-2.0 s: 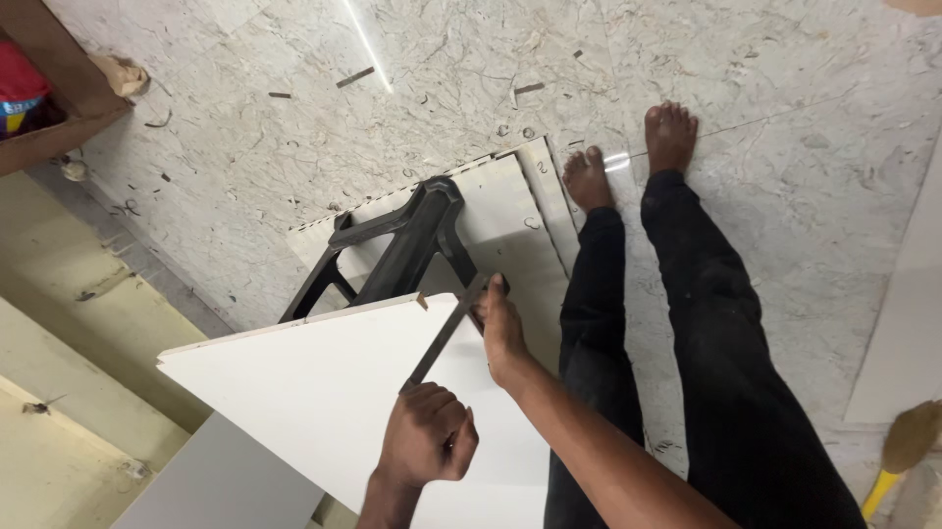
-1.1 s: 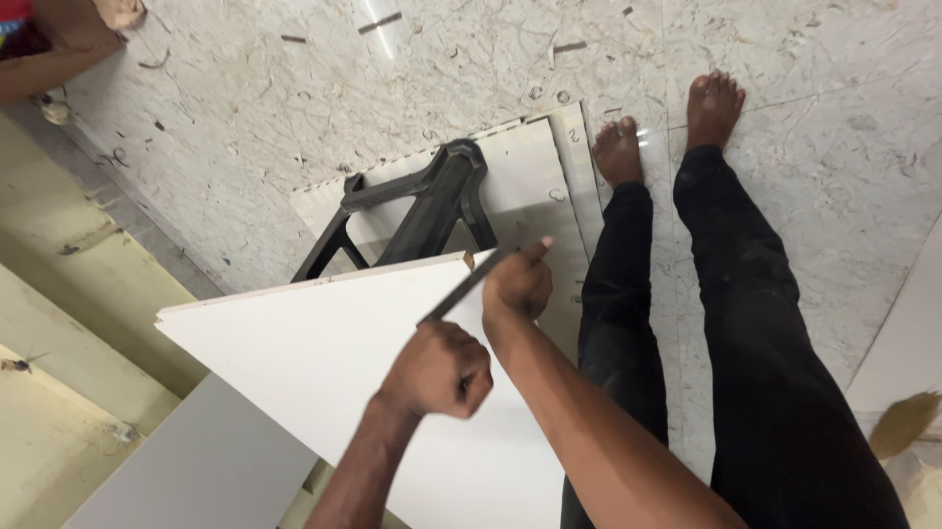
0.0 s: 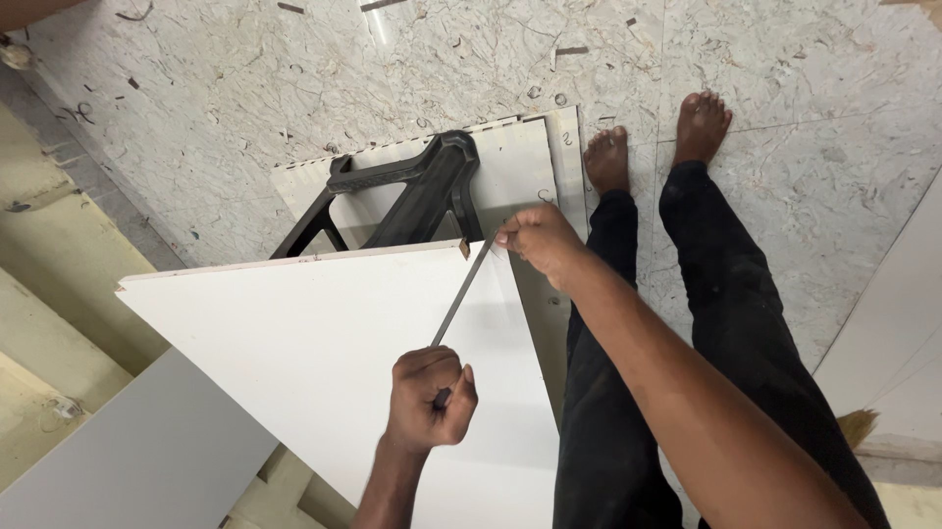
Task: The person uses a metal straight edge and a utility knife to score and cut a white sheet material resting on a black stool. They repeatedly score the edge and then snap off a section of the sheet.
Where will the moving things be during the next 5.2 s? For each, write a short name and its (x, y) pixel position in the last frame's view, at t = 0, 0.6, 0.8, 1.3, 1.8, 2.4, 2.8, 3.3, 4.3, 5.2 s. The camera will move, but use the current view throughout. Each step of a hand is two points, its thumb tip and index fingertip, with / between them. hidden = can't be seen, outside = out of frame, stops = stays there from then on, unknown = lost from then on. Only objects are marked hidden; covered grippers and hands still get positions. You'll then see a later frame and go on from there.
long flat metal file: (465, 289) (483, 287) (476, 287) (454, 285) (430, 240) (455, 292) (485, 290) (479, 293) (464, 285) (470, 286)
small white board offcut: (484, 250) (486, 251) (486, 251) (486, 251) (494, 254) (532, 104) (550, 30) stops
left hand: (466, 369)/(437, 403) (475, 370)/(449, 389) (467, 366)/(440, 381) (472, 358)/(457, 370) (423, 316)/(391, 349) (460, 373)/(430, 402) (482, 378)/(458, 398) (487, 373)/(467, 393) (475, 354)/(466, 369) (466, 368)/(450, 382)
right hand: (496, 233)/(495, 236) (557, 221)/(505, 240) (530, 225)/(490, 254) (530, 222)/(511, 257) (491, 248)/(505, 251) (569, 148)/(575, 183) (545, 212)/(500, 246) (528, 217)/(480, 255) (512, 200)/(497, 248) (440, 233)/(498, 261)

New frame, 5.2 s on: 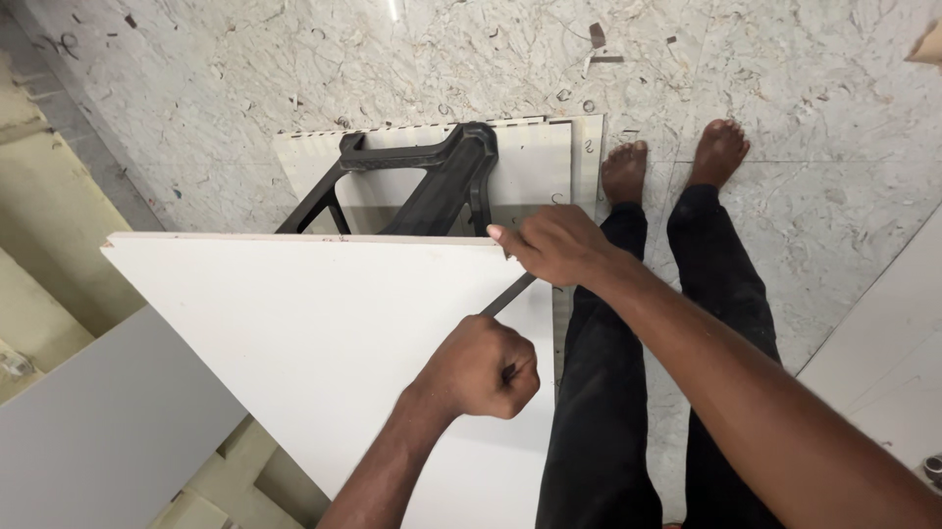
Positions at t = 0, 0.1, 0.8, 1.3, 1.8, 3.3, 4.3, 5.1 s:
long flat metal file: (518, 288) (512, 283) (512, 278) (507, 283) (519, 275) (450, 250) (483, 348) (552, 305)
left hand: (512, 372)/(498, 385) (516, 372)/(499, 385) (496, 353)/(474, 364) (488, 358)/(467, 368) (511, 349)/(496, 358) (444, 327)/(426, 366) (485, 417)/(482, 456) (572, 382)/(566, 417)
right hand: (489, 229)/(541, 264) (489, 230)/(537, 263) (495, 232)/(550, 261) (496, 249)/(555, 267) (519, 204)/(561, 249) (572, 209)/(571, 212) (560, 239)/(565, 253) (555, 266)/(533, 271)

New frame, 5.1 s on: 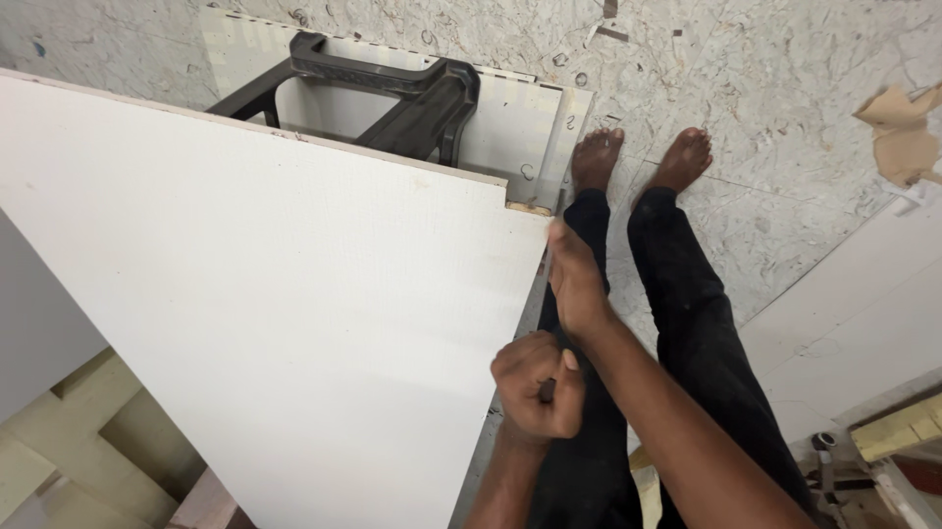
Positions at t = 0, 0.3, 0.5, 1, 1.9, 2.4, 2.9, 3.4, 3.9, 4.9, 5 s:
long flat metal file: (552, 264) (550, 249) (548, 248) (543, 245) (543, 241) (487, 277) (519, 286) (526, 292) (544, 273) (543, 248) (542, 240)
left hand: (569, 351)/(555, 389) (568, 355)/(557, 389) (560, 353)/(547, 384) (551, 353)/(536, 386) (552, 333)/(544, 366) (490, 374)/(480, 416) (524, 380)/(512, 423) (527, 387)/(516, 430) (559, 364)/(545, 399) (541, 342)/(532, 374) (538, 326)/(537, 359)
right hand: (561, 222)/(523, 227) (490, 241)/(509, 223) (485, 242)/(507, 226) (481, 237)/(503, 227) (493, 231)/(512, 226) (546, 222)/(550, 213) (546, 224)/(552, 222) (612, 222)/(608, 229) (506, 263)/(533, 242) (483, 231)/(501, 238) (487, 226)/(500, 241)

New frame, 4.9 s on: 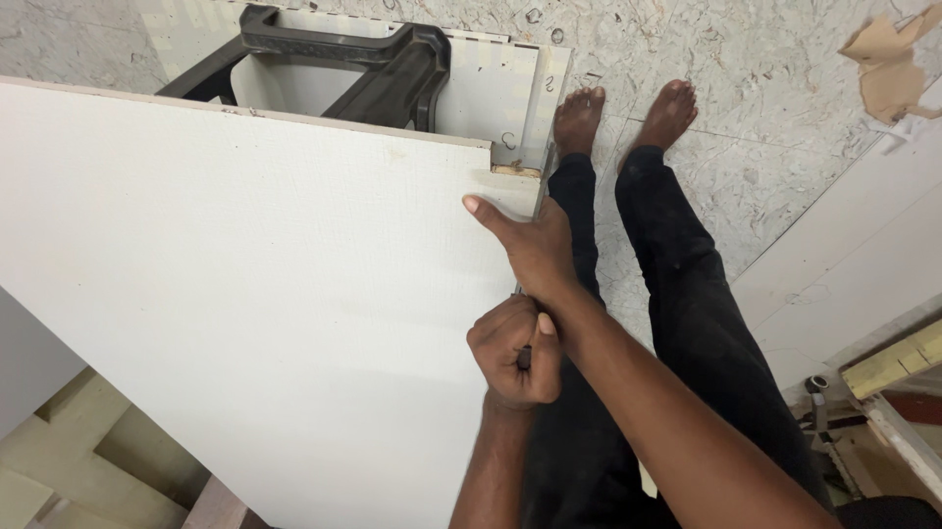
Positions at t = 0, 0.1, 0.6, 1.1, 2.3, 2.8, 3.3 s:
long flat metal file: (537, 212) (535, 203) (538, 204) (535, 229) (537, 218) (529, 272) (470, 300)
left hand: (543, 313)/(536, 347) (538, 295)/(540, 331) (550, 309)/(542, 342) (548, 311)/(549, 348) (542, 304)/(538, 341) (551, 306)/(562, 339) (444, 388)/(451, 420)
right hand: (470, 199)/(490, 206) (474, 193)/(489, 210) (474, 189)/(485, 193) (469, 206)/(490, 202) (471, 233)/(491, 216) (472, 229)/(488, 236) (638, 247)/(620, 246)

